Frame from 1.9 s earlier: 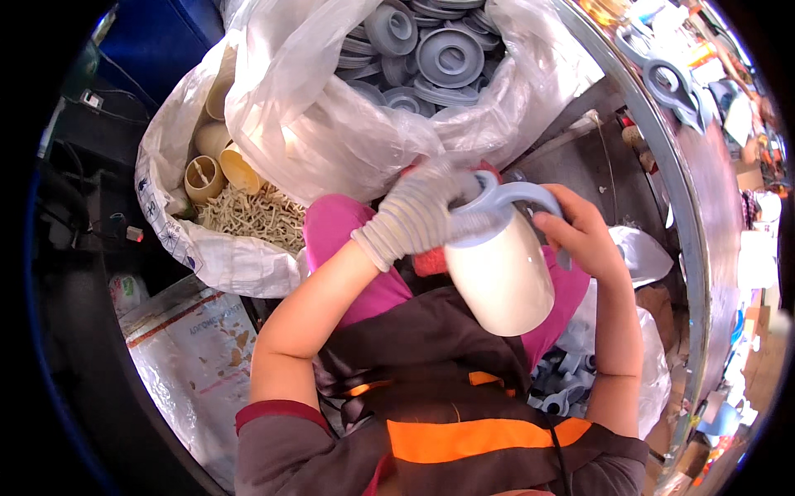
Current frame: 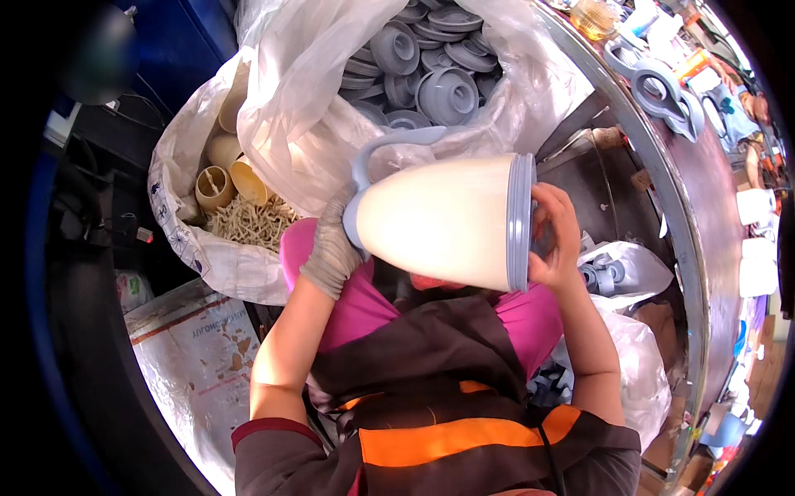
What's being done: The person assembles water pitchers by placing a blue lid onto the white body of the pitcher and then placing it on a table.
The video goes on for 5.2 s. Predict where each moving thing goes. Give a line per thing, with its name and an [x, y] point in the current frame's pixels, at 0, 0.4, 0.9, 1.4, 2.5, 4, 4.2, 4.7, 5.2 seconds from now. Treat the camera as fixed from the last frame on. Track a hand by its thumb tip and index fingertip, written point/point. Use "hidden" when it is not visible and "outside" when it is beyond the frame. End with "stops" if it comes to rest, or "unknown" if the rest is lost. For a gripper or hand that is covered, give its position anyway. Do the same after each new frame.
white pitcher with blue handled top: [435, 221] [435, 248] [434, 234] [463, 278] hidden hidden hidden hidden hidden
round blue base cap: [523, 222] [531, 263] [528, 240] [556, 299] hidden hidden hidden hidden hidden
white pitcher body: hidden hidden hidden hidden [195, 327] [430, 343] [417, 339] [421, 333] [435, 341]
left hand: [347, 185]/[374, 185] [351, 200]/[377, 202] [335, 212]/[357, 206] [374, 225]/[392, 218] [214, 318]/[209, 311] [251, 204]/[248, 185] [403, 275]/[410, 252] [433, 279]/[438, 257] [444, 283]/[450, 278]
right hand: [521, 253]/[532, 187] [518, 294]/[536, 223] [530, 257]/[535, 203] [561, 224]/[557, 179] [611, 175]/[613, 155] [474, 349]/[485, 326] [479, 325]/[482, 289] [557, 368]/[564, 369] [586, 358]/[577, 365]

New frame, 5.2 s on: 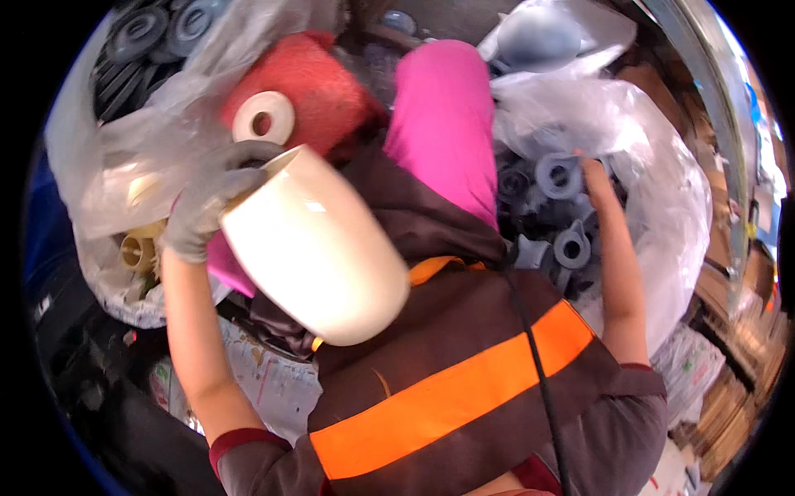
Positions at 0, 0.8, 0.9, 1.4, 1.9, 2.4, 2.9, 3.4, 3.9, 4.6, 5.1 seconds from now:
white pitcher body: [316, 248] [309, 294] [307, 295] [343, 268] [345, 271] [348, 285] [344, 300] [297, 154] [264, 129] [292, 109] [300, 110]
blue pitcher top with handle and spout: [560, 175] [295, 130] [304, 122] [331, 58] [304, 137] [310, 179] [310, 204] [323, 19] [241, 71] [250, 65] [263, 31]
white ring-shaped disc: [263, 123] [263, 123] [263, 123] [263, 123] [263, 123] [263, 123] [263, 123] [276, 106] [138, 52] hidden [131, 74]
left hand: [269, 181]/[290, 163] [267, 229]/[295, 182] [278, 228]/[305, 184] [290, 190]/[321, 160] [270, 203]/[302, 157] [273, 218]/[313, 164] [288, 252]/[317, 176] [298, 116]/[264, 87] [182, 65]/[140, 9] unknown
right hand: [580, 153]/[574, 165] [358, 190]/[348, 137] [370, 147]/[371, 104] [415, 41]/[421, 60] [361, 97]/[352, 105] [360, 146]/[356, 129] [357, 170]/[386, 179] [420, 27]/[413, 33] [286, 83]/[289, 59] [353, 80]/[359, 47] [352, 31]/[356, 14]

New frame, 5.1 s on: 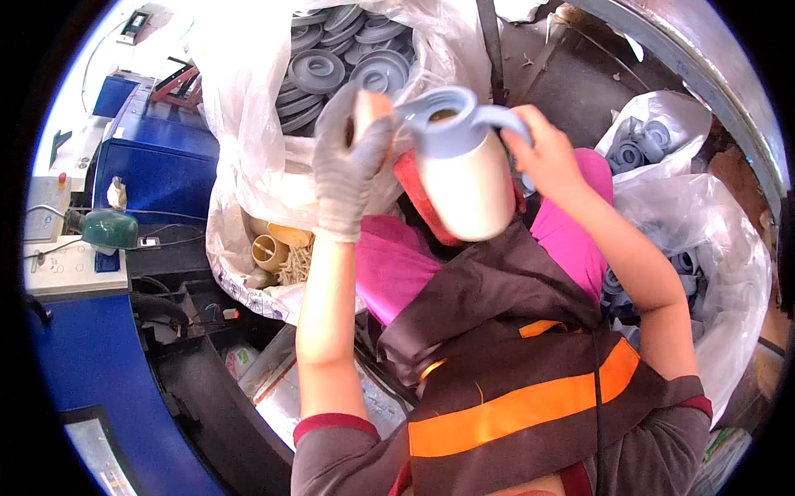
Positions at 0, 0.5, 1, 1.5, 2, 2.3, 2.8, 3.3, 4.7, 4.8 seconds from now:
white pitcher body: [467, 186] [475, 218] [396, 195] [366, 165] [381, 183] [395, 193] [400, 207] [419, 201] hidden hidden
blue pitcher top with handle and spout: [445, 122] [433, 169] [328, 190] [311, 205] [313, 229] [320, 234] [324, 238] [322, 227] hidden hidden
round blue base cap: [379, 74] [379, 74] [389, 81] [408, 105] [462, 146] [473, 149] [488, 183] [518, 180] hidden hidden
white ring-shaped disc: [368, 122] [416, 207] [420, 207] stops
left hand: [399, 126]/[370, 95] [404, 168]/[407, 159] [330, 194]/[357, 182] [306, 204]/[329, 186] [303, 228]/[321, 201] [306, 230]/[326, 203] [310, 231]/[333, 206] [311, 229]/[321, 201] [658, 123]/[666, 88] [552, 192]/[564, 172]
right hand: [505, 136]/[507, 123] [472, 154]/[475, 150] [403, 77]/[412, 74] [439, 136]/[441, 106] [460, 153]/[455, 117] [486, 170]/[474, 113] [494, 211]/[480, 151] [518, 152]/[514, 161] unknown

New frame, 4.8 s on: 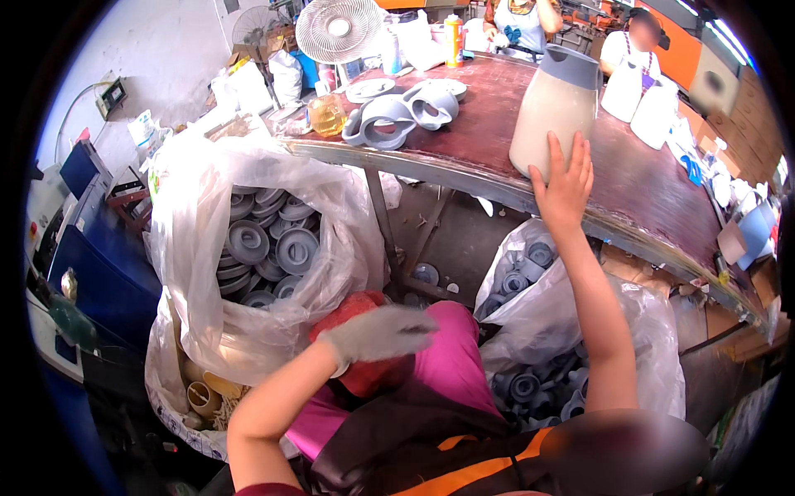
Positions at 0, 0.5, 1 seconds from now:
white pitcher body: [554, 124] [531, 66] [531, 66]
blue pitcher top with handle and spout: [570, 66] [536, 33] [536, 33]
left hand: [426, 342]/[436, 324] [320, 353]/[327, 355] [362, 342]/[348, 327]
right hand: [536, 166]/[553, 133] [535, 149]/[550, 142] [355, 155]/[361, 132]

